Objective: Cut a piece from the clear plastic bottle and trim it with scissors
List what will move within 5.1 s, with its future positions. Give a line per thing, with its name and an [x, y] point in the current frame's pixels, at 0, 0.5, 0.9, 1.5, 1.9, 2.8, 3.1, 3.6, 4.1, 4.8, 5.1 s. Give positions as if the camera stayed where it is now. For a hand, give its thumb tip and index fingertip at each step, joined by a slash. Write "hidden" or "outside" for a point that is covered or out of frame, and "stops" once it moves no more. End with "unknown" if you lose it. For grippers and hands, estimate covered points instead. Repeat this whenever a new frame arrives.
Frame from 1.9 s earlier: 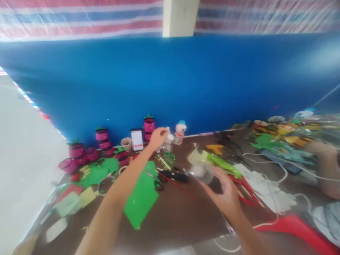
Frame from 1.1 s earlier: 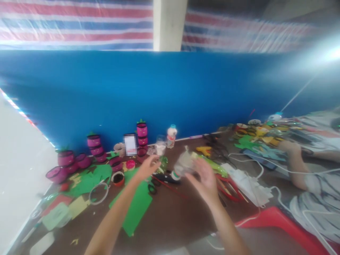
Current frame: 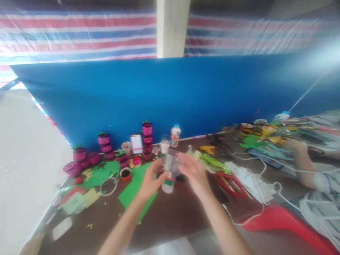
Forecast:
clear plastic bottle: [171, 170] [160, 167] [165, 185] [153, 184] [145, 192] [141, 184] stops
black and yellow utility knife: [180, 178] [180, 178] [180, 178] [180, 178] [180, 178] [169, 175] [181, 180] [164, 184] [157, 186] stops
left hand: [167, 173]/[162, 159] [157, 166]/[155, 160] [163, 198]/[159, 170] [153, 198]/[148, 173] [136, 193]/[130, 181] [132, 192]/[132, 177] [134, 193]/[134, 181] [141, 192]/[138, 180] [141, 194]/[135, 180] stops
right hand: [179, 166]/[181, 154] [169, 179]/[166, 170] [166, 183]/[165, 172] [164, 191]/[162, 178] [159, 195]/[155, 187] [178, 177]/[174, 173] [191, 184]/[188, 178] [169, 192]/[169, 193] [164, 195]/[165, 196] [161, 197]/[162, 194] [161, 194]/[160, 186]

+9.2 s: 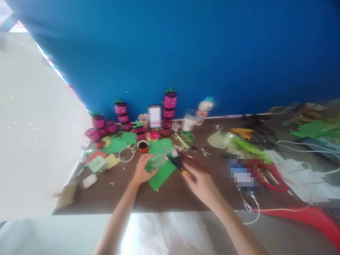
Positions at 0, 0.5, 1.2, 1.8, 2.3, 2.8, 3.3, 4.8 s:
clear plastic bottle: [159, 161] [158, 160] [158, 158] [204, 121] [208, 122] [207, 124] [202, 124] [211, 134]
black and yellow utility knife: [181, 167] [179, 164] [201, 165] [223, 173] [230, 180] [228, 180] [227, 180] [242, 187]
left hand: [155, 168]/[153, 156] [155, 167]/[152, 155] [156, 163]/[148, 148] [211, 122]/[202, 106] [214, 128]/[210, 124] [211, 128]/[210, 114] [193, 126]/[193, 121] [202, 133]/[196, 133]
right hand: [185, 172]/[182, 162] [183, 168]/[178, 159] [201, 171]/[200, 166] [221, 183]/[220, 185] [228, 189]/[228, 192] [227, 189]/[225, 192] [225, 189]/[223, 192] [238, 194]/[238, 192]

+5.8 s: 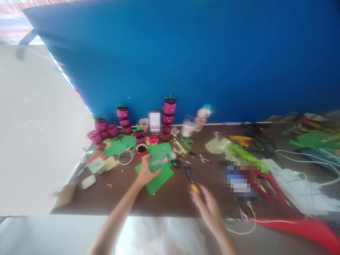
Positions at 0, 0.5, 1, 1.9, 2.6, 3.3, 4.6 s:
black and yellow utility knife: [192, 181] [177, 174] [176, 173] [176, 170] [176, 170] [175, 169] [166, 158]
right hand: [194, 191]/[193, 185] [181, 184]/[180, 175] [180, 180]/[179, 168] [181, 175]/[178, 165] [181, 176]/[178, 166] [180, 175]/[176, 163] [172, 162]/[175, 165]

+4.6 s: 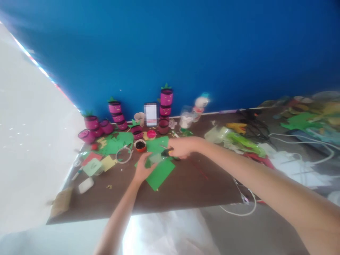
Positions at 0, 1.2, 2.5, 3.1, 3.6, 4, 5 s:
clear plastic bottle: [157, 159] [162, 161] [158, 157] [158, 157] [158, 156] [154, 152] [158, 157]
black and yellow utility knife: [168, 153] [182, 151] [190, 125] [215, 139] [209, 141] [204, 142] [204, 142]
black-handled scissors: [177, 154] [177, 154] [177, 154] [177, 154] [177, 154] [177, 154] [178, 170]
left hand: [156, 164]/[152, 154] [160, 168]/[157, 157] [157, 164]/[152, 153] [156, 164]/[151, 152] [156, 163]/[150, 152] [154, 160]/[146, 149] [158, 165]/[151, 153]
right hand: [174, 157]/[177, 159] [187, 151]/[186, 153] [191, 129]/[200, 134] [214, 147]/[209, 142] unknown

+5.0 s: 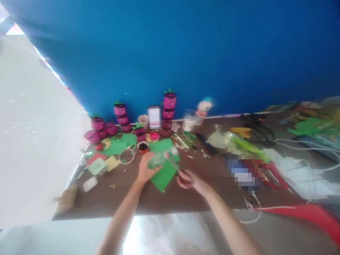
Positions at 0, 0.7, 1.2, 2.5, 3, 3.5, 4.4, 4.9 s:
clear plastic bottle: [161, 159] [161, 160] [163, 161] [167, 148] stops
black-handled scissors: [180, 171] [178, 167] [173, 166] [177, 158] stops
left hand: [160, 166]/[154, 154] [161, 167]/[156, 156] [161, 169]/[159, 157] [164, 157]/[157, 147] stops
right hand: [179, 171]/[180, 181] [175, 166]/[179, 177] [170, 164]/[173, 175] [176, 159]/[183, 165] [173, 162]/[176, 167] stops

